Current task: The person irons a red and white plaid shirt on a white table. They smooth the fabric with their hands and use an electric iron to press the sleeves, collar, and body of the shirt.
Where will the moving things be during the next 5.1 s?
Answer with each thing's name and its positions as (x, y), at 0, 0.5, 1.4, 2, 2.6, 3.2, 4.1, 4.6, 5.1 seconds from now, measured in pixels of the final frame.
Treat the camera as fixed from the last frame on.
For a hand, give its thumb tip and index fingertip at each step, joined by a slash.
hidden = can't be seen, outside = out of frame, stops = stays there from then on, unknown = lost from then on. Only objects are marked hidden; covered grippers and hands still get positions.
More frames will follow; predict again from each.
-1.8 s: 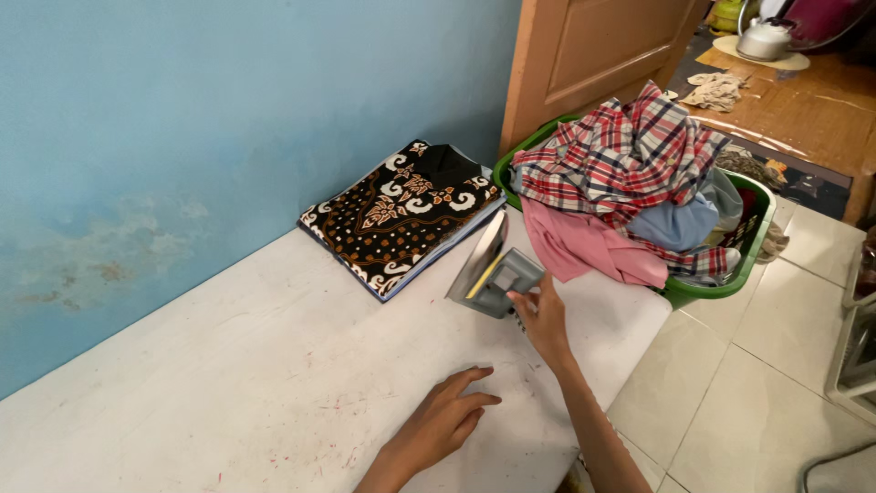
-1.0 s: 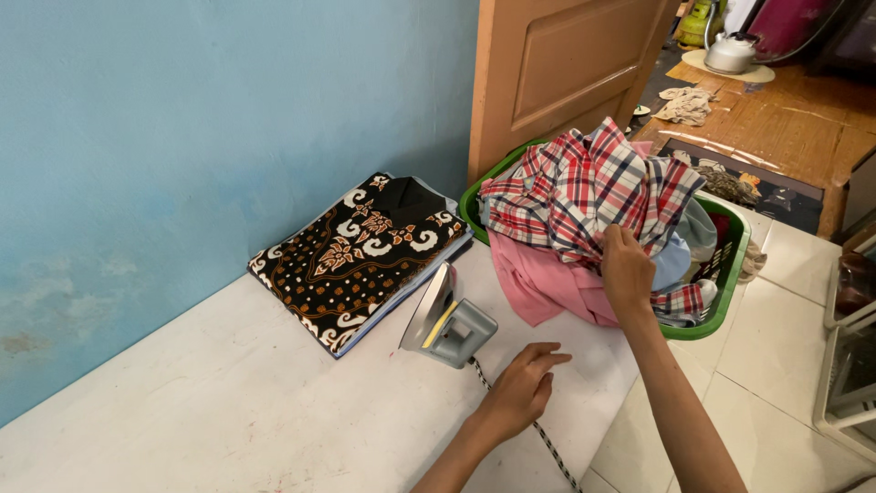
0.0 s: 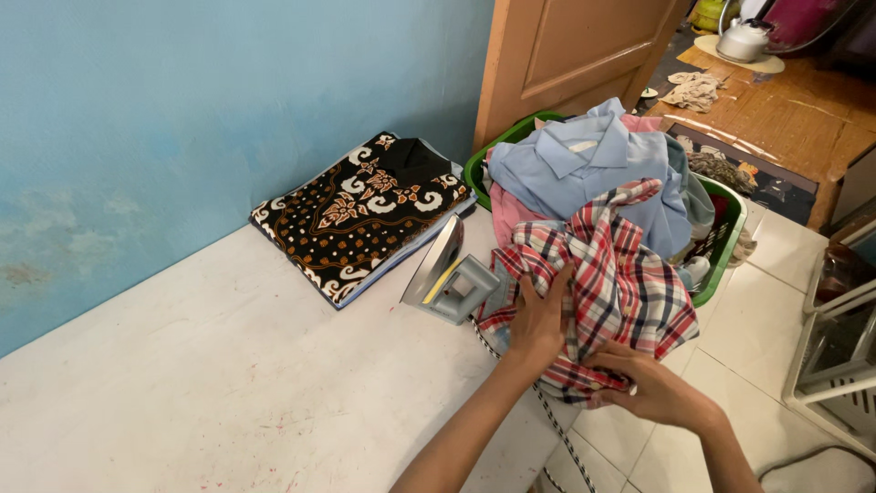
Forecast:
red and white plaid shirt: (600, 290) (615, 345) outside outside outside outside outside outside outside
left hand: (560, 324)/(563, 269) (567, 438)/(585, 430) outside outside outside outside/(222, 491) outside outside outside
right hand: (597, 397)/(579, 364) (634, 359)/(674, 328) outside/(466, 485) (368, 468)/(351, 406) outside outside/(392, 492) (379, 408)/(369, 373) (327, 315)/(292, 285) (275, 429)/(260, 378)

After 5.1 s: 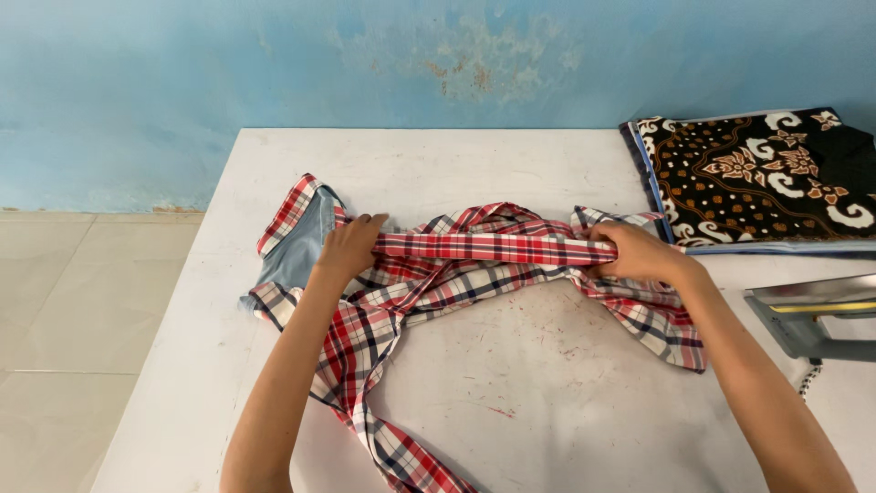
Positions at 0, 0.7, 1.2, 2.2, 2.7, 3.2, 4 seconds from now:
red and white plaid shirt: (452, 274) (422, 202) (432, 318) (451, 177) (559, 243) (496, 324) (477, 346)
left hand: (366, 252)/(380, 218) (345, 169)/(347, 134) (394, 208)/(401, 173) (324, 113)/(329, 104) (334, 315)/(363, 298) (348, 285)/(358, 279) (317, 236)/(309, 230)
right hand: (584, 281)/(590, 241) (621, 254)/(640, 266) (510, 283)/(480, 269) (615, 141)/(614, 109) (633, 335)/(606, 298) (521, 349)/(530, 336) (524, 302)/(523, 304)

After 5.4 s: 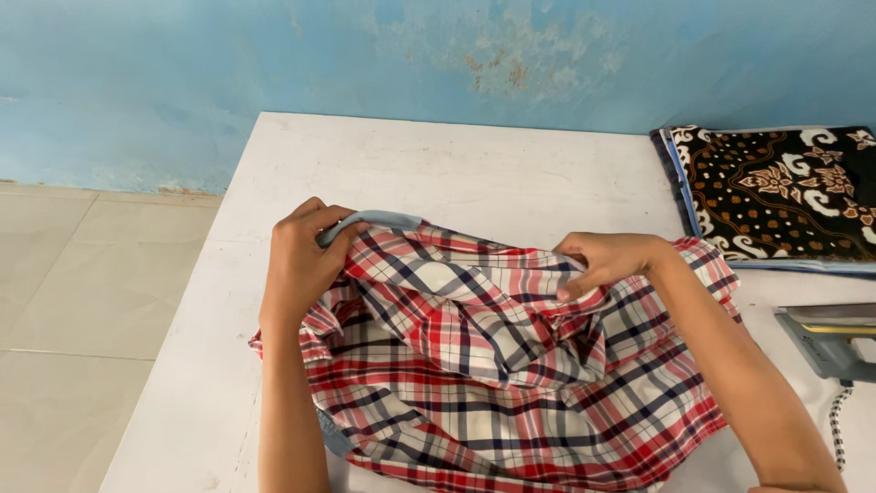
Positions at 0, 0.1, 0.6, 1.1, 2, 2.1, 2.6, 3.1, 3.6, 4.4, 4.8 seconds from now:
red and white plaid shirt: (500, 356) (501, 358) (508, 350) (516, 346) (495, 361) (491, 377) (484, 404) (469, 394) (475, 384) (497, 375) (497, 375)
left hand: (357, 226)/(357, 217) (363, 229)/(361, 225) (473, 262)/(451, 243) (452, 266)/(430, 240) (426, 308)/(429, 279) (425, 319)/(434, 289) (508, 319)/(503, 303) (487, 326)/(491, 305) (473, 311)/(468, 282) (487, 335)/(494, 292) (590, 329)/(603, 297)
right hand: (560, 297)/(561, 268) (577, 291)/(567, 283) (542, 232)/(543, 200) (660, 96)/(663, 71) (612, 356)/(614, 311) (616, 376)/(618, 330) (623, 290)/(624, 264) (613, 214)/(608, 213) (616, 258)/(613, 230) (587, 313)/(597, 267) (789, 328)/(819, 304)

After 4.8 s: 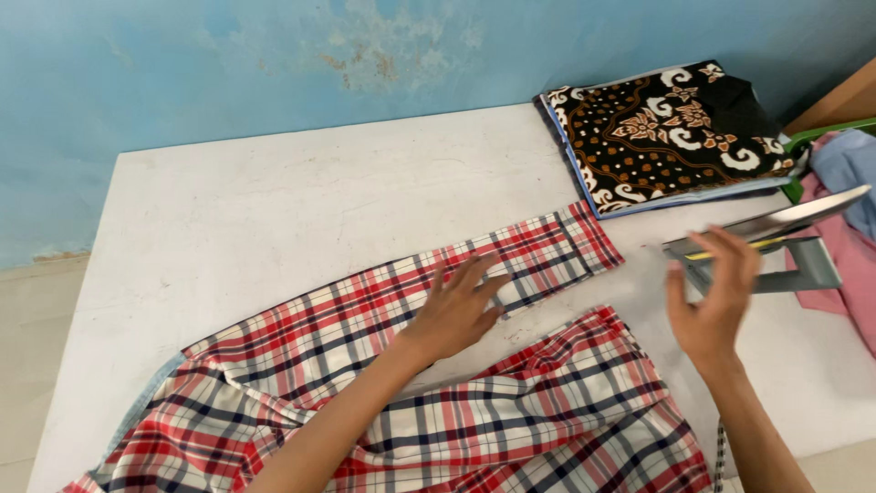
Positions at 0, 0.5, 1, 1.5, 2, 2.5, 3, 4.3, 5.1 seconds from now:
grey electric iron: (761, 253) (759, 244) (537, 204) (304, 338) (297, 321) (286, 311) (286, 320) (338, 323) (366, 284)
red and white plaid shirt: (404, 404) (404, 404) (362, 436) (331, 438) (331, 440) (334, 439) (331, 439) stops
left hand: (496, 313)/(504, 276) (600, 258)/(616, 236) (246, 304)/(245, 282) (216, 324)/(212, 322) (217, 315)/(213, 318) (201, 317)/(203, 311) (196, 317)/(195, 309) (252, 317)/(252, 311) (254, 315)/(255, 308)
right hand: (675, 269)/(696, 241) (797, 253)/(804, 250) (552, 186)/(583, 188) (288, 340)/(300, 300) (287, 328)/(295, 284) (266, 315)/(288, 280) (269, 332)/(284, 296) (345, 352)/(346, 309) (349, 291)/(370, 255)

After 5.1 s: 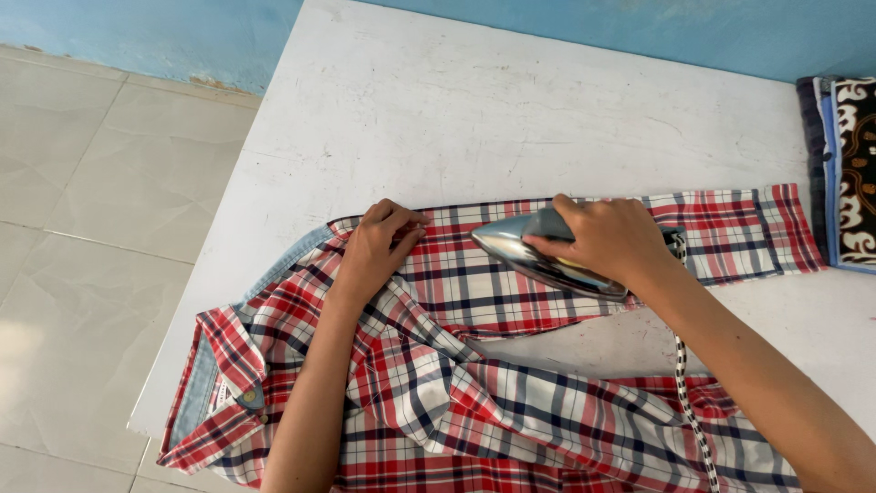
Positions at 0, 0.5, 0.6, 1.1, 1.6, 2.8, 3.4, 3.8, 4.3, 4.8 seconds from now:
grey electric iron: (561, 249) (574, 240) (575, 240) (565, 243) (557, 236) (594, 263) (600, 259) (631, 254) (659, 256) (672, 263)
left hand: (419, 229)/(421, 221) (419, 229)/(421, 220) (419, 229)/(421, 220) (418, 230)/(420, 217) (414, 226)/(418, 212) (416, 226)/(421, 213) (453, 256)/(458, 221) (454, 257)/(459, 223) (453, 260)/(460, 225) (529, 280)/(536, 261)
right hand: (529, 245)/(560, 211) (544, 224)/(580, 196) (545, 226)/(577, 196) (535, 238)/(559, 207) (528, 229)/(550, 194) (569, 283)/(584, 245) (571, 269)/(589, 232) (599, 255)/(622, 215) (629, 235)/(669, 215) (641, 235)/(682, 214)

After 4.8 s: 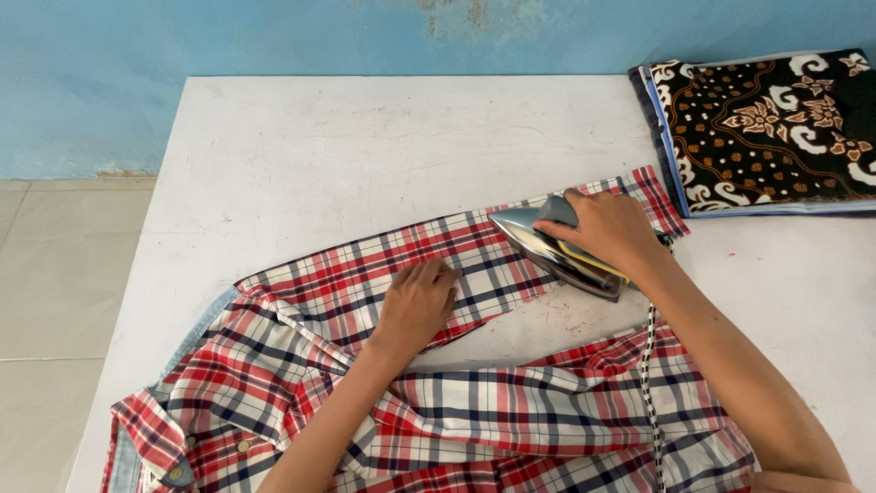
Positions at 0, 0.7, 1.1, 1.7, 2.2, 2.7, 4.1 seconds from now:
grey electric iron: (568, 246) (586, 264) (593, 249) (588, 259) (587, 252) (609, 257) (671, 274)
left hand: (451, 291)/(454, 272) (473, 312)/(457, 263) (475, 313)/(459, 263) (491, 281)/(474, 235) (498, 289)/(481, 238) stops
right hand: (535, 229)/(567, 202) (556, 241)/(590, 221) (572, 217)/(616, 215) (559, 243)/(593, 216) (559, 234)/(597, 214) (581, 234)/(620, 219) (649, 253)/(684, 240)

